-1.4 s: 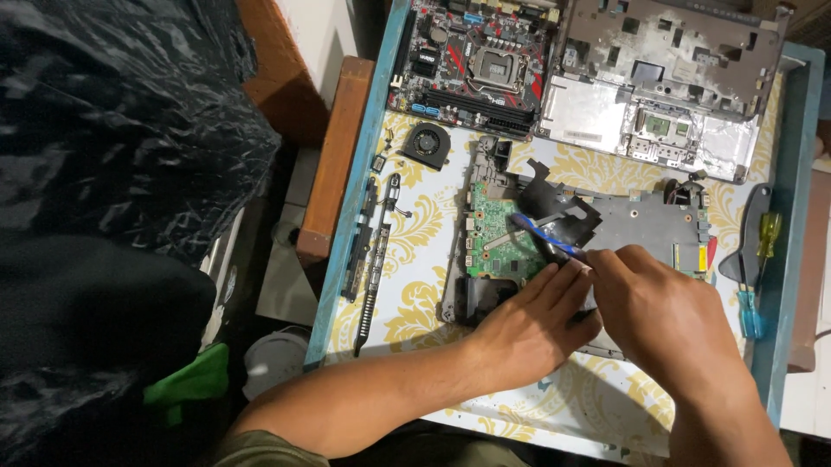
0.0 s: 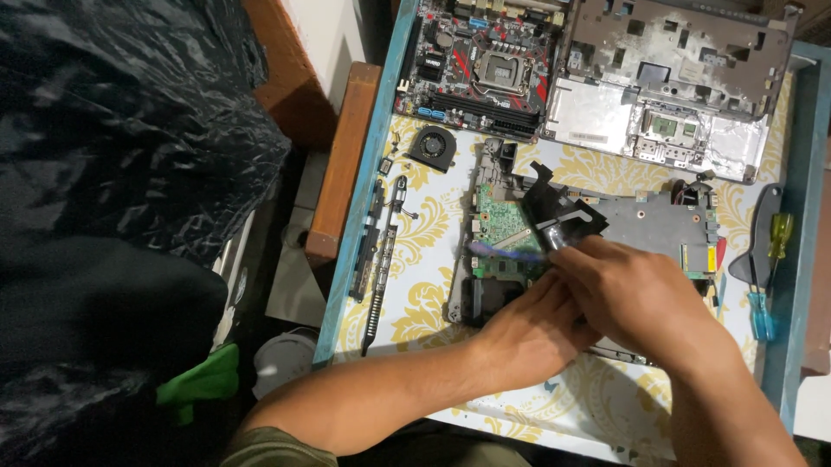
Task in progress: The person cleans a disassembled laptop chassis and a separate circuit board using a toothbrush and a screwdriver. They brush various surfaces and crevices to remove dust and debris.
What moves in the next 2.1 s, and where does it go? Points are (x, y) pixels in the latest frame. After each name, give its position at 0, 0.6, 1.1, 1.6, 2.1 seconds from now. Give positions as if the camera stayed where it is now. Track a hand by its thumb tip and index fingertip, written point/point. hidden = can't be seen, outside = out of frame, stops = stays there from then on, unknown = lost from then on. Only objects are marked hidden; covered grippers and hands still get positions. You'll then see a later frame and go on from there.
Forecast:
blue and purple toothbrush: (514, 254) (530, 274) (522, 209) (528, 244) (546, 259)
left hand: (575, 338)/(604, 318) (580, 332)/(595, 316) (580, 336)/(606, 314) (583, 337)/(616, 317) (518, 223)/(545, 214)
right hand: (578, 289)/(558, 270) (596, 295)/(565, 272) (567, 243)/(563, 230) (587, 275)/(590, 274) (593, 286)/(586, 272)

